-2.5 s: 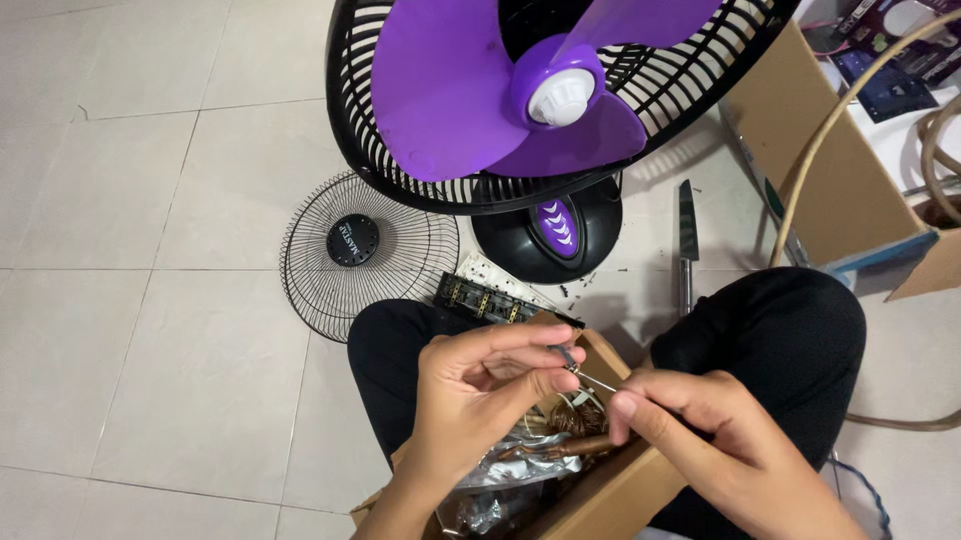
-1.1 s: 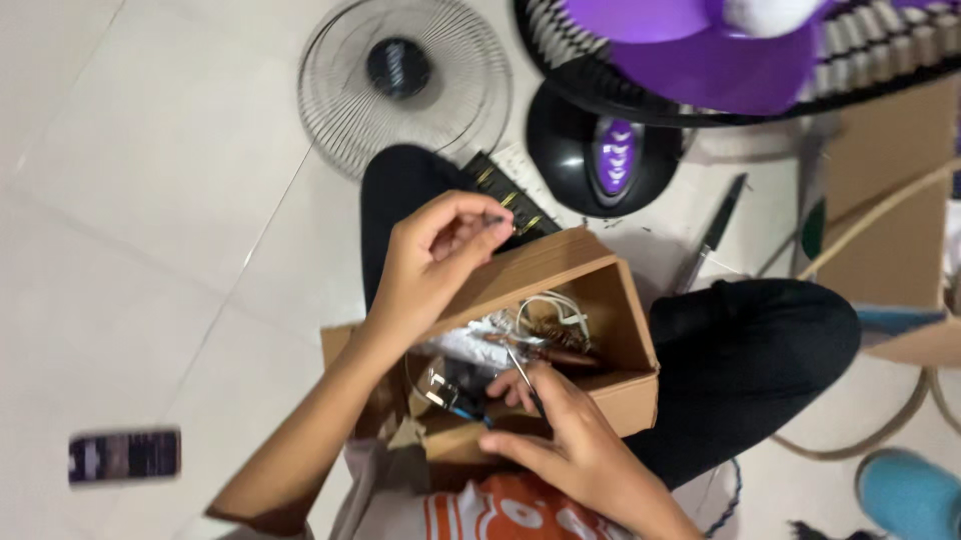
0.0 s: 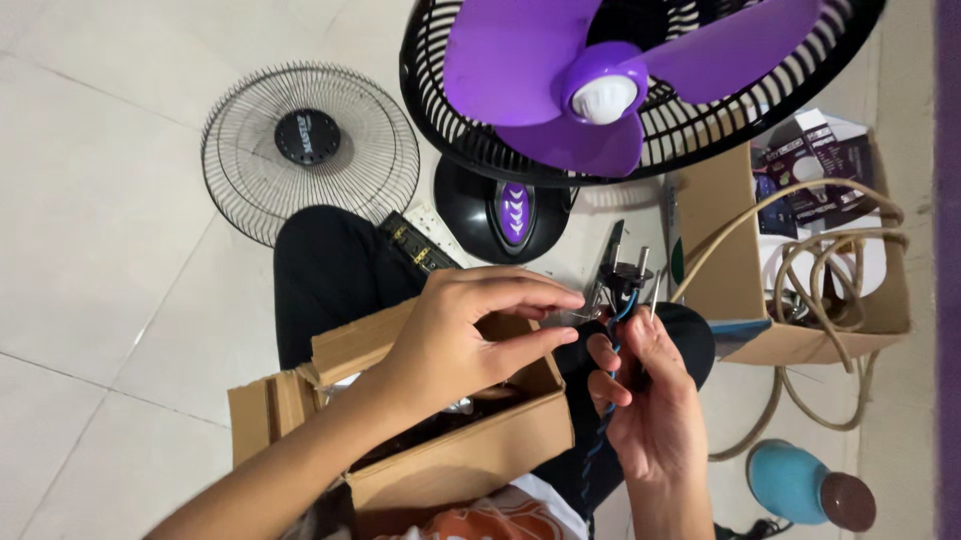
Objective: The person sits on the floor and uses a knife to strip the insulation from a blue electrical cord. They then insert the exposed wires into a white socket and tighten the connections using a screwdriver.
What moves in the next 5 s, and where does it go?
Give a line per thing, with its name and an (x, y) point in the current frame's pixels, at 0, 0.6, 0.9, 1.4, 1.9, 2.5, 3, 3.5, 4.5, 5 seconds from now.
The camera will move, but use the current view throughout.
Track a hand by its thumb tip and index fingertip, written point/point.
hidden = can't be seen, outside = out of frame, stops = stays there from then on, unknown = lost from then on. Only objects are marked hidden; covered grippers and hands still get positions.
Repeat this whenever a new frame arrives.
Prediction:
small black-handled screwdriver: (649, 318) (658, 308) (653, 309) (660, 318) (675, 323) (699, 345) (701, 348) (694, 350) (711, 337) (694, 352)
black two-pin plug insert: (623, 280) (625, 268) (616, 270) (618, 279) (622, 285) (620, 291) (620, 291) (624, 300) (632, 314) (618, 304)
blue and black twisted cord: (601, 428) (593, 395) (590, 398) (585, 406) (577, 413) (563, 390) (560, 389) (566, 397) (596, 431) (580, 373)
small black cable clamp with screw: (577, 314) (575, 309) (572, 310) (587, 305) (594, 300) (601, 335) (600, 328) (611, 334) (626, 347) (609, 337)
left hand: (570, 336)/(575, 295) (578, 328)/(586, 298) (576, 329)/(586, 299) (570, 320)/(576, 304) (579, 313)/(575, 293) (593, 317)/(585, 261) (583, 311)/(573, 270) (599, 317)/(600, 263) (608, 337)/(610, 310) (601, 332)/(593, 302)
right hand: (643, 322)/(637, 329) (645, 318)/(639, 316) (638, 320)/(637, 318) (629, 335)/(645, 346) (628, 338)/(654, 347) (626, 346)/(666, 360) (632, 345)/(670, 362) (627, 351)/(661, 366) (642, 342)/(686, 358) (605, 358)/(647, 347)

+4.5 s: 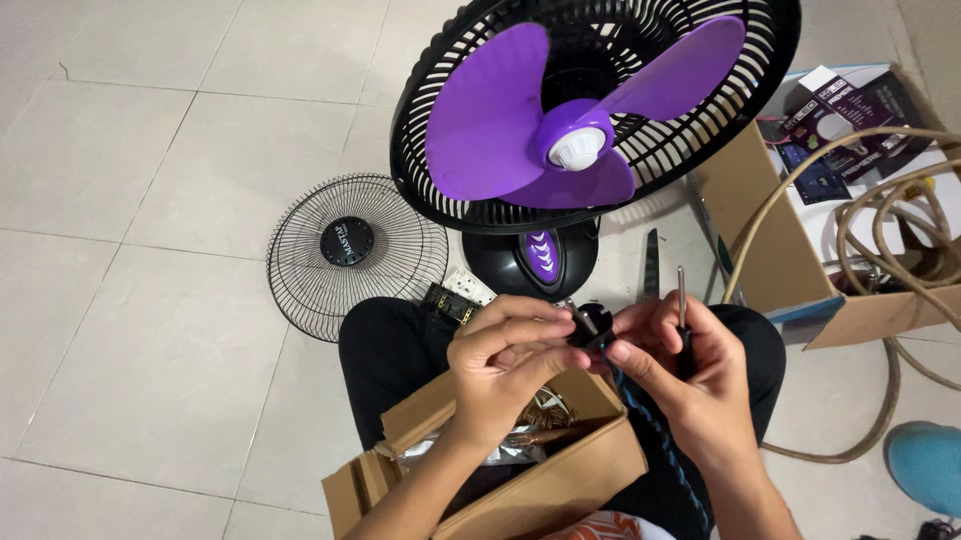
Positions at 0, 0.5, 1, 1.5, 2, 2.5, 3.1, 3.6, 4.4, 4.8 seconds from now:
small black-handled screwdriver: (683, 324) (665, 344) (644, 352) (658, 344) (659, 378) (661, 358) (646, 394) (639, 342) (611, 352) (623, 356)
black two-pin plug insert: (592, 324) (575, 319) (566, 320) (572, 317) (576, 332) (580, 331) (571, 346) (572, 330) (513, 330) (529, 323)
blue and black twisted cord: (661, 438) (611, 382) (602, 367) (691, 490) (687, 489) (697, 490) (687, 487) (610, 481) (563, 391) (563, 369)
small black cable clamp with screw: (595, 357) (575, 352) hidden hidden hidden hidden hidden hidden hidden hidden
left hand: (577, 351)/(569, 326) (569, 348)/(549, 323) (547, 345)/(544, 330) (547, 338)/(538, 330) (560, 347)/(555, 330) (562, 350)/(558, 333) (551, 378)/(546, 363) (570, 398)/(550, 336) (504, 359)/(490, 285) (426, 307)/(433, 293)
right hand: (620, 346)/(666, 351) (585, 371)/(621, 350) (565, 349)/(622, 361) (581, 348)/(632, 349) (580, 357)/(636, 372) (587, 348)/(638, 371) (568, 369)/(623, 385) (581, 353)/(621, 349) (559, 366)/(595, 360) (576, 374)/(604, 369)

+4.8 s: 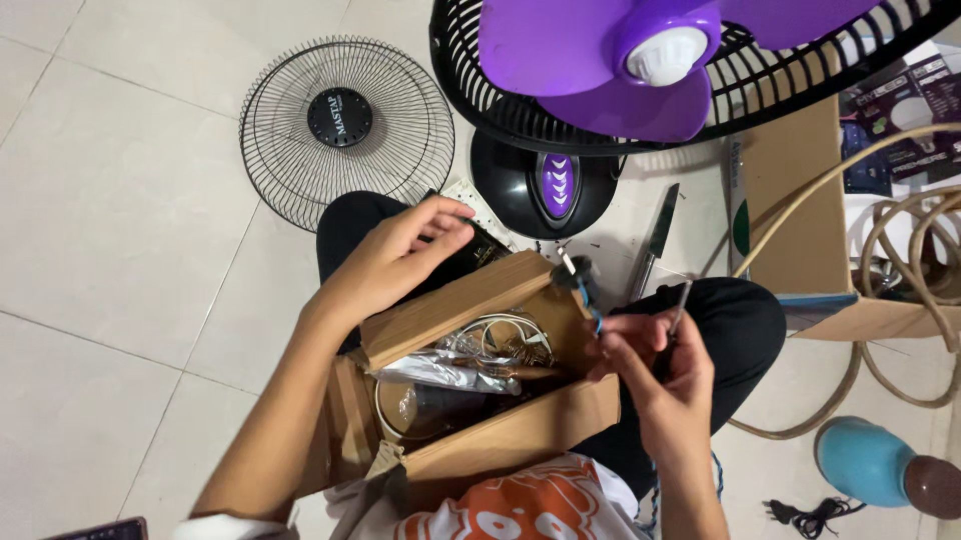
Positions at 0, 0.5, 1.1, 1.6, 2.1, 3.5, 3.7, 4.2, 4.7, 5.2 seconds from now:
small black-handled screwdriver: (671, 332) (676, 322) (760, 429) outside (751, 519) outside outside (907, 362) (948, 417) outside
black two-pin plug insert: (572, 274) (557, 221) (365, 145) (364, 156) (323, 134) (289, 195) (287, 222) (273, 388) stops
blue and black twisted cord: (599, 330) (614, 380) (549, 388) (541, 400) (524, 416) (594, 384) (603, 369) (602, 365) (629, 398) (612, 387)
white plug housing: hidden hidden (674, 531) (674, 531) (722, 495) outside outside (960, 473) outside outside
left hand: (467, 235)/(471, 219) (547, 236)/(573, 252) (346, 151)/(393, 155) (388, 167)/(396, 148) (346, 154)/(353, 127) (316, 219)/(333, 241) (372, 238)/(370, 257) (793, 374)/(890, 321) (787, 358)/(795, 296) (797, 331)/(801, 283)
right hand: (612, 339)/(646, 340) (631, 327)/(655, 335) (767, 415)/(724, 411) (677, 510)/(688, 539) (696, 485)/(735, 507) (881, 410)/outside (845, 375)/(944, 388) (805, 340)/(875, 351) (871, 389)/(921, 428) (932, 418)/outside

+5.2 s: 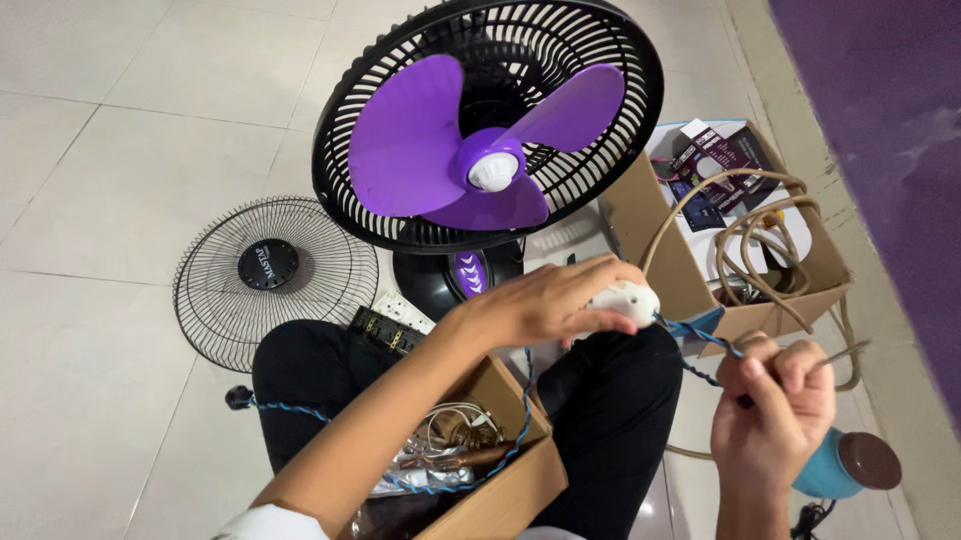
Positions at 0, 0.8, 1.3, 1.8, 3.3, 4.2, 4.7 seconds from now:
small black-handled screwdriver: (808, 369) (842, 389) hidden hidden (510, 338) (517, 337) (506, 341)
black two-pin plug insert: (239, 397) (239, 397) (239, 397) (142, 355) (436, 361) (453, 346) (457, 351)
blue and black twisted cord: (527, 413) (728, 304) (640, 384) (576, 403) (593, 404) (611, 399) (600, 408)
white plug housing: (625, 305) (504, 373) (382, 360) (410, 364) (440, 364) (448, 365) (443, 371)
left hand: (623, 323)/(630, 293) (509, 371)/(503, 376) (389, 373)/(376, 363) (418, 381)/(420, 358) (434, 392)/(424, 325) (399, 314)/(409, 319) (406, 314)/(413, 318)
right hand: (749, 370)/(783, 400) (866, 379)/(876, 397) (907, 410)/(896, 415) (818, 355)/(804, 352) (485, 372)/(504, 359) (486, 372)/(507, 356) (486, 376)/(492, 362)

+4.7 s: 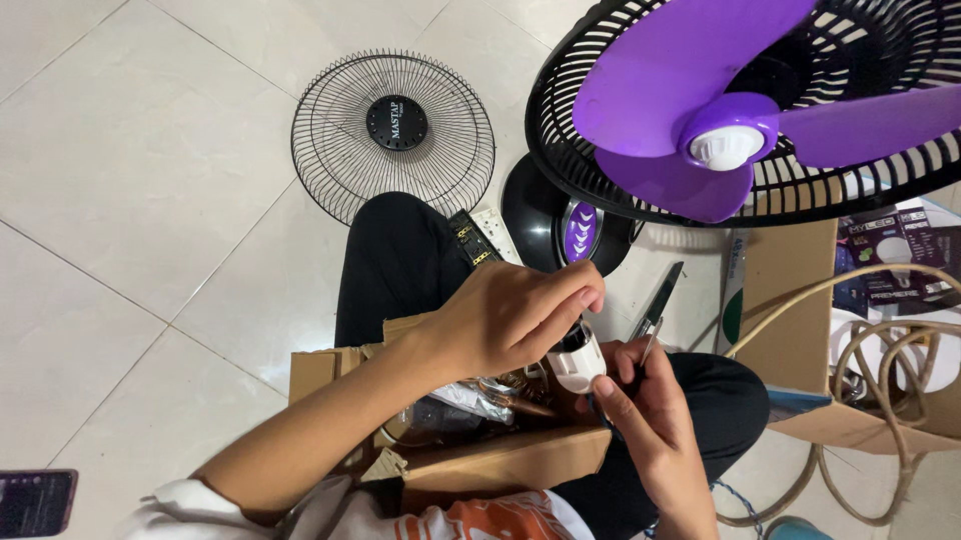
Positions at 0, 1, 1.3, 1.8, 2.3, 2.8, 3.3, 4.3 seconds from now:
small black-handled screwdriver: (641, 361) (640, 349) (638, 347) (639, 350) (651, 351) (656, 357) (661, 360) (635, 383)
black two-pin plug insert: (571, 336) (609, 327) (607, 336) (609, 338) (617, 347) (610, 329) (585, 319) (532, 345)
blue and black twisted cord: (727, 492) (614, 454) (610, 460) (610, 463) (605, 468) (609, 463) (614, 424) (754, 523)
white plug housing: (578, 364) (612, 358) (609, 365) (610, 370) (616, 374) (614, 357) (608, 349) (570, 372)
left hand: (584, 293)/(582, 298) (614, 296)/(663, 299) (619, 328)/(636, 327) (616, 323)/(631, 317) (623, 330)/(645, 326) (622, 314)/(646, 279) (613, 388)/(610, 316) (572, 426)/(608, 380)
right hand: (602, 384)/(613, 373) (645, 354)/(603, 333) (645, 359)/(602, 333) (641, 364)/(599, 330) (646, 368)/(611, 333) (639, 365)/(620, 354) (625, 379)/(633, 377) (597, 398)/(620, 404)

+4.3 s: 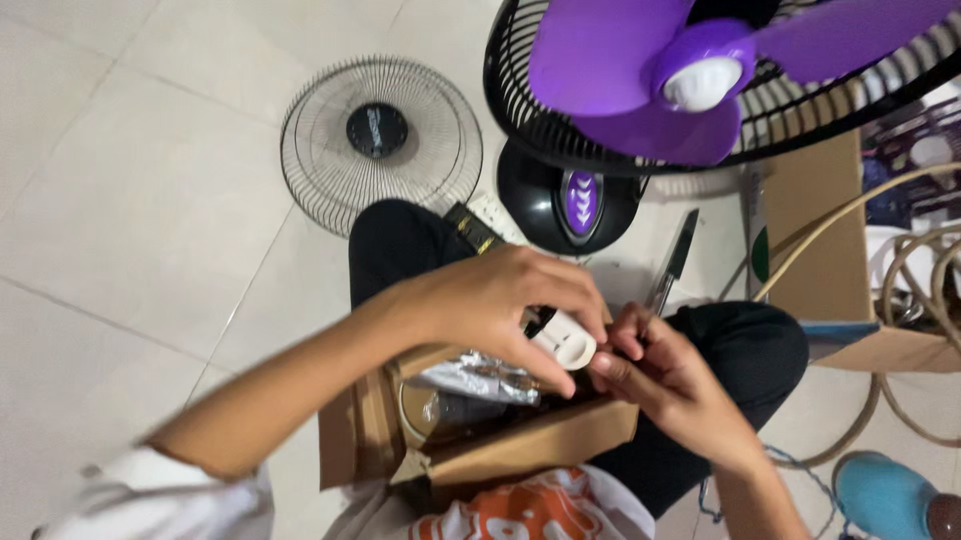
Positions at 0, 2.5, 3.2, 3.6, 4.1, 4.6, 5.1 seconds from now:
small black-handled screwdriver: (638, 339) hidden (759, 368) (745, 378) (708, 318) (760, 289) hidden
black two-pin plug insert: (539, 321) hidden (774, 187) (822, 225) (659, 246) (602, 300) (615, 305)
blue and black twisted cord: (781, 457) hidden (734, 324) (737, 348) (623, 409) (638, 406) (646, 413)
white plug housing: (565, 341) (608, 411) (778, 235) (826, 276) (640, 259) (580, 301) (587, 311)
left hand: (568, 395)/(595, 341) (600, 423)/(618, 412) (736, 225)/(787, 202) (798, 257)/(863, 203) (651, 270)/(656, 225) (588, 321)/(598, 280) (597, 337)/(603, 284)

